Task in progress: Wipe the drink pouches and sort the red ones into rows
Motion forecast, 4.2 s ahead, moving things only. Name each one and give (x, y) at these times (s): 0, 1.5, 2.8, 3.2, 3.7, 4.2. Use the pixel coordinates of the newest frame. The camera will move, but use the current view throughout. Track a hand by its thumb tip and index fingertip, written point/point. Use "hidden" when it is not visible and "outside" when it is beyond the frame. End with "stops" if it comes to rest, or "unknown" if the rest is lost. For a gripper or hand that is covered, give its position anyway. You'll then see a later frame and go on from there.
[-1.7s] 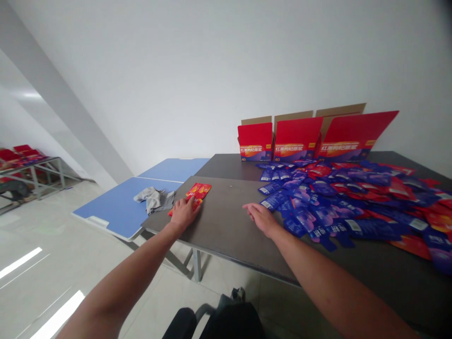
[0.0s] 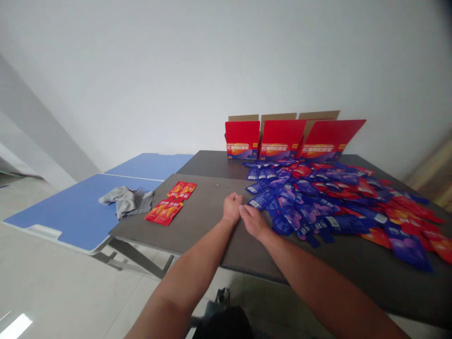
red drink pouch: hidden hidden (252, 192) (250, 191) (246, 190) (240, 194)
left hand: (241, 199)/(238, 203) (248, 199)/(245, 205) (235, 186)/(236, 180) (232, 187)/(229, 180) (246, 201)/(238, 183) (240, 204)/(234, 189)
right hand: (240, 206)/(245, 218) (350, 195)/(348, 196) (261, 192)/(261, 197) (262, 192)/(260, 195) (255, 193)/(252, 195) (250, 196)/(248, 195)

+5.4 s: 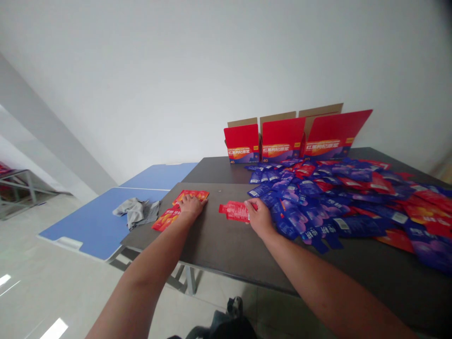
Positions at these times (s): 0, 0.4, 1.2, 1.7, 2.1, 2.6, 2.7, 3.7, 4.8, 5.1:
red drink pouch: (236, 211) (236, 210) (237, 208) (210, 212) (191, 215) (191, 215) (190, 216) (182, 225) stops
left hand: (207, 199)/(196, 200) (207, 197)/(199, 196) (234, 200)/(234, 198) unknown
right hand: (245, 202)/(245, 204) (246, 201)/(246, 203) (243, 206)/(244, 203) (239, 210)/(238, 207) (236, 216)/(236, 211) (236, 218)/(236, 212) (236, 217)/(236, 213) (247, 219)/(250, 224) unknown

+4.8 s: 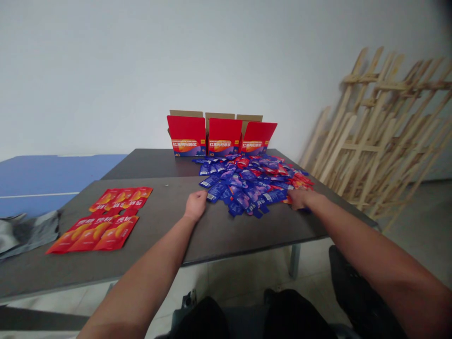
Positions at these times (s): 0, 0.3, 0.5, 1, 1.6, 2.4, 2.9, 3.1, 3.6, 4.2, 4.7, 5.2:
red drink pouch: (288, 201) (286, 201) (285, 200) (285, 200) (237, 199) (210, 198) (209, 199) (209, 200) (209, 200) (208, 197) (194, 188) (192, 187)
red drink pouch: hidden hidden hidden hidden hidden hidden hidden hidden (277, 183) (270, 167) (214, 190) (212, 188)
left hand: (205, 193)/(201, 201) (205, 193)/(202, 201) (205, 192)/(202, 201) (206, 192)/(202, 200) (213, 190)/(219, 200) (219, 198)/(218, 194) (220, 198)/(218, 194) (220, 198)/(219, 194) (220, 198)/(219, 193) (214, 192)/(214, 188) (204, 185)/(201, 182) (197, 184)/(192, 181)

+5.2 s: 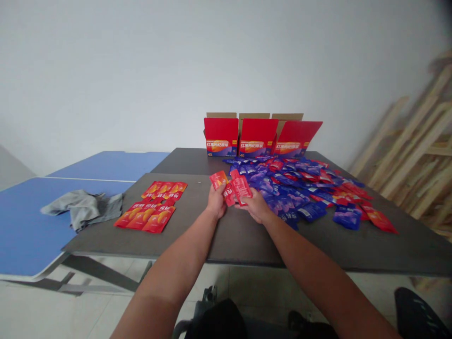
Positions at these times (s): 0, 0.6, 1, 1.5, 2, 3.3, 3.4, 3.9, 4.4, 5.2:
red drink pouch: (222, 186) (219, 185) (218, 184) (222, 206) (232, 209) (217, 205) (217, 203) (189, 188) (191, 189) (191, 192)
left hand: (227, 183)/(223, 180) (212, 181)/(219, 179) (217, 181)/(217, 181) (218, 207)/(207, 201) (224, 222)/(232, 208) (225, 213)/(208, 202) (223, 213)/(206, 198) (191, 198)/(176, 185) (192, 197)/(183, 191) (236, 206)/(231, 192)
right hand: (239, 197)/(242, 191) (241, 192)/(237, 189) (242, 191)/(236, 191) (242, 191)/(238, 192) (242, 190)/(237, 191) (243, 191)/(238, 190) (243, 191)/(238, 190) (242, 191)/(236, 189) (241, 192)/(236, 190) (241, 190)/(233, 192)

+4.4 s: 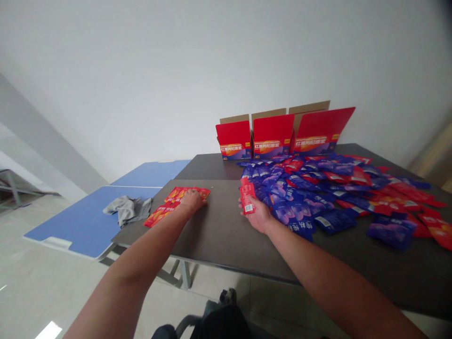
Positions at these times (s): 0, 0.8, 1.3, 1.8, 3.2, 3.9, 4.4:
red drink pouch: (248, 196) (244, 198) (235, 201) (236, 199) (190, 211) (186, 221) (186, 221)
left hand: (205, 201)/(198, 195) (241, 211)/(237, 197) (232, 194)/(236, 189) (240, 208)/(228, 193) (195, 223)/(191, 212) (245, 200)/(245, 207) (247, 200)/(246, 208)
right hand: (248, 197)/(244, 195) (247, 195)/(239, 197) (240, 203)/(237, 194) (239, 204)/(240, 206) (239, 206)/(236, 208) (246, 200)/(245, 200) (249, 197)/(249, 199)

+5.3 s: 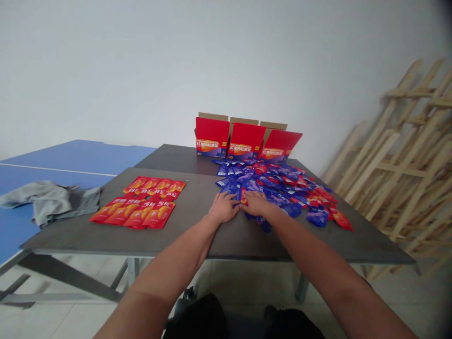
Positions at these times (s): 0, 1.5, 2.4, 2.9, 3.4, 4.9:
red drink pouch: (244, 199) (231, 199) (231, 193) (234, 195) (233, 195) (220, 178)
red drink pouch: hidden hidden hidden hidden (264, 183) (230, 191)
left hand: (239, 208)/(241, 203) (232, 188)/(239, 193) (233, 191)/(229, 182) (236, 193)/(231, 184) (236, 194)/(232, 184) (228, 185)/(227, 184)
right hand: (239, 206)/(241, 194) (239, 197)/(231, 194) (237, 201)/(243, 190) (248, 187)/(250, 184) (267, 186)/(268, 180) (235, 188)/(231, 191)

